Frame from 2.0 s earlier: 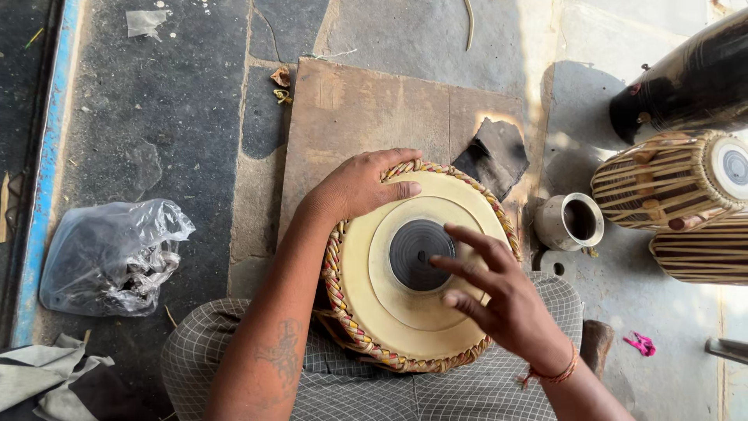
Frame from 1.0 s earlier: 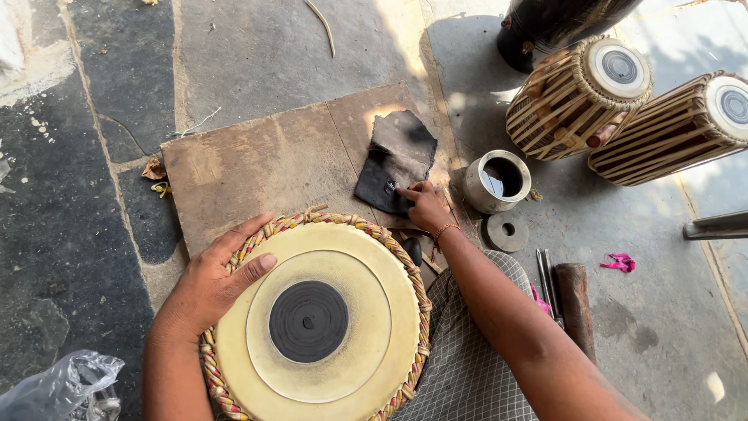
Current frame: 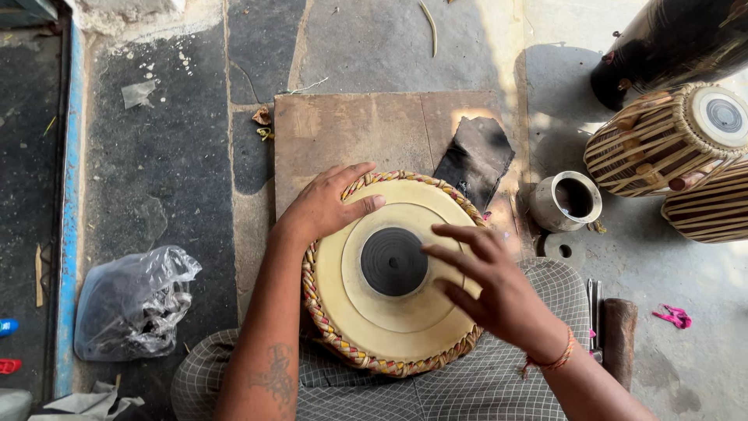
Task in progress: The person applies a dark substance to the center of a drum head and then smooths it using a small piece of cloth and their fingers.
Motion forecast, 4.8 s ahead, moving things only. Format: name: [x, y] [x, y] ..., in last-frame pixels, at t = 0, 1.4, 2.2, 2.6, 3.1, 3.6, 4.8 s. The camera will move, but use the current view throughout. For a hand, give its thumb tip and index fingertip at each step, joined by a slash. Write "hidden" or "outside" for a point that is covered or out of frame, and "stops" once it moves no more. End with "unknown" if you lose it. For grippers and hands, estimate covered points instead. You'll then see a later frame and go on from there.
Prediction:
right hand: [441, 284]/[428, 245] [393, 347]/[390, 295] [437, 275]/[430, 240] [406, 268]/[408, 270] [418, 309]/[410, 272] [413, 328]/[403, 277] [410, 326]/[401, 273]

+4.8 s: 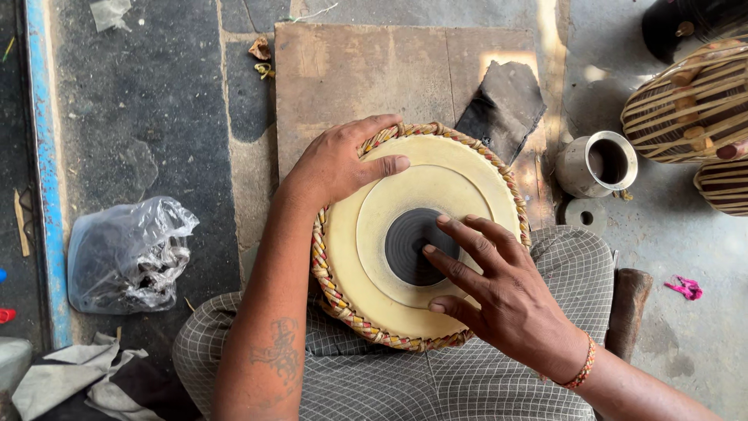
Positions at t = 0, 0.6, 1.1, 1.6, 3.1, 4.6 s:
left hand: [410, 170]/[395, 120] [411, 169]/[395, 119] [391, 170]/[370, 132] [405, 177]/[399, 122] [406, 181]/[399, 121] [357, 166]/[331, 111]
right hand: [432, 306]/[424, 249] [428, 303]/[425, 244] [440, 303]/[441, 259] [457, 275]/[452, 228] [450, 299]/[438, 246] [484, 243]/[501, 190]

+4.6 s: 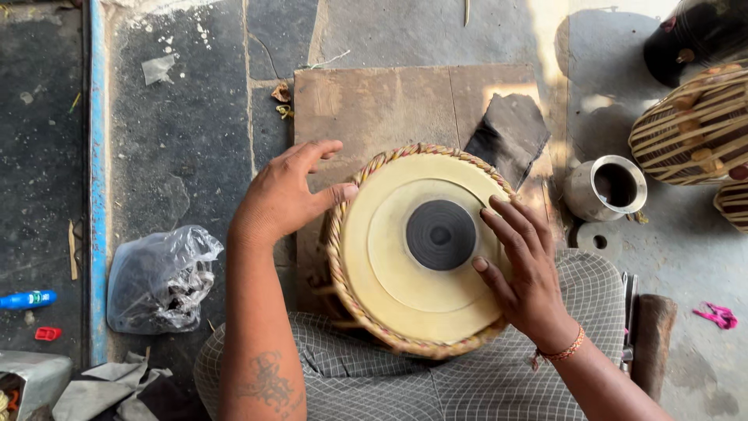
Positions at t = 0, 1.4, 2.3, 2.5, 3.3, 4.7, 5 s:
tabla drum with cream head, black center and braided rim: [428, 249] [423, 258] stops
left hand: [359, 193]/[336, 145] [406, 193]/[399, 150] [402, 192]/[390, 156] [377, 191]/[351, 160] [410, 208]/[403, 153] stops
right hand: [480, 263]/[492, 213] [435, 289]/[429, 238] [435, 331]/[429, 293] [475, 276]/[469, 241] [432, 300]/[425, 250] [422, 305]/[411, 254] [428, 304]/[417, 251]

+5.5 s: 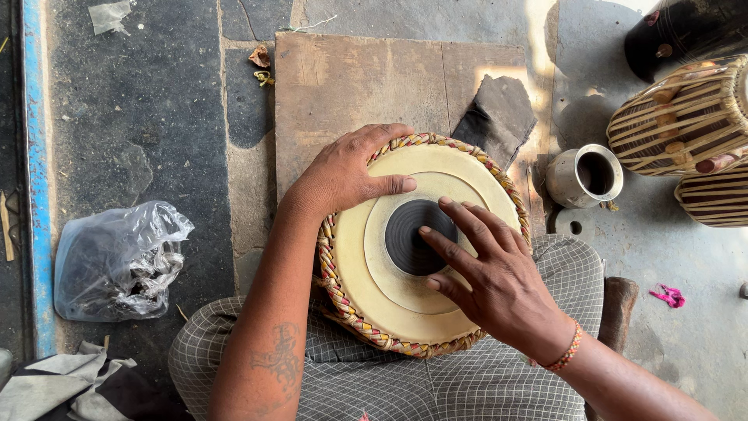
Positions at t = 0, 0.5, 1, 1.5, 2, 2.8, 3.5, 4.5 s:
left hand: [416, 189]/[407, 128] [416, 187]/[407, 125] [391, 175]/[366, 142] [411, 179]/[403, 124] [412, 182]/[404, 126] [402, 181]/[386, 131] [414, 180]/[403, 121] [411, 181]/[401, 123]
right hand: [428, 285]/[421, 232] [423, 285]/[419, 232] [454, 293]/[453, 254] [430, 307]/[422, 253] [430, 303]/[420, 252] [438, 308]/[440, 261] [432, 305]/[423, 253] [435, 315]/[434, 262]

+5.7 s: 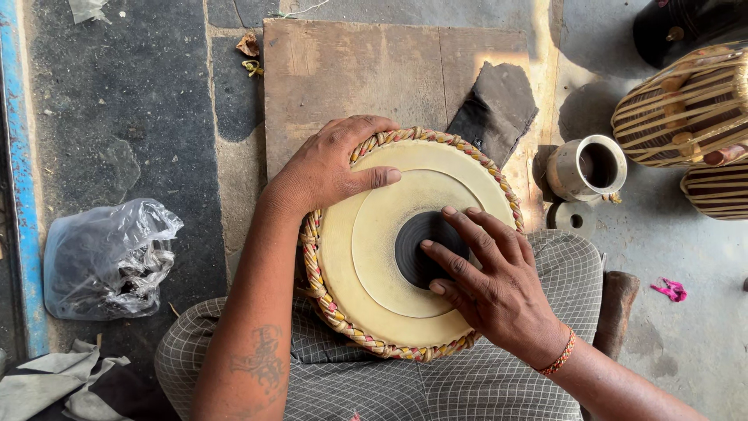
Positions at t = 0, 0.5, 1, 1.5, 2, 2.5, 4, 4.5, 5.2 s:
left hand: [399, 181]/[390, 124] [397, 182]/[379, 133] [405, 165]/[396, 115] [407, 171]/[398, 122] [405, 168]/[395, 120] [400, 174]/[390, 117] [407, 182]/[394, 117] [407, 181]/[393, 117] [382, 204]/[343, 122]
right hand: [433, 289]/[426, 245] [432, 329]/[428, 286] [452, 270]/[447, 228] [435, 276]/[429, 230] [433, 305]/[432, 263] [443, 263]/[441, 212] [431, 289]/[424, 236] [412, 281]/[407, 228] [458, 262]/[457, 222]

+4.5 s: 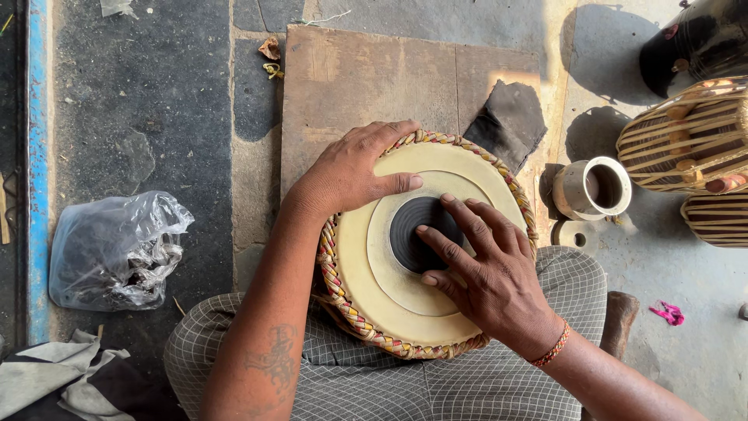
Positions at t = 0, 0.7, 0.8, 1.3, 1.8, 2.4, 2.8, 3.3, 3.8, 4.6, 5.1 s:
left hand: [422, 185]/[411, 123] [396, 206]/[362, 124] [401, 211]/[364, 123] [425, 191]/[414, 122] [425, 189]/[414, 124] [414, 195]/[396, 126] [421, 193]/[413, 123] [420, 191]/[413, 123] [419, 190]/[413, 123] [389, 185]/[363, 142] [411, 191]/[408, 127]
right hand: [424, 283]/[422, 230] [469, 266]/[472, 227] [468, 267]/[471, 228] [436, 314]/[430, 255] [426, 299]/[420, 246] [445, 317]/[446, 273] [445, 315]/[437, 262] [432, 299]/[430, 246] [434, 301]/[436, 247] [476, 283]/[486, 245] [467, 277]/[470, 234]

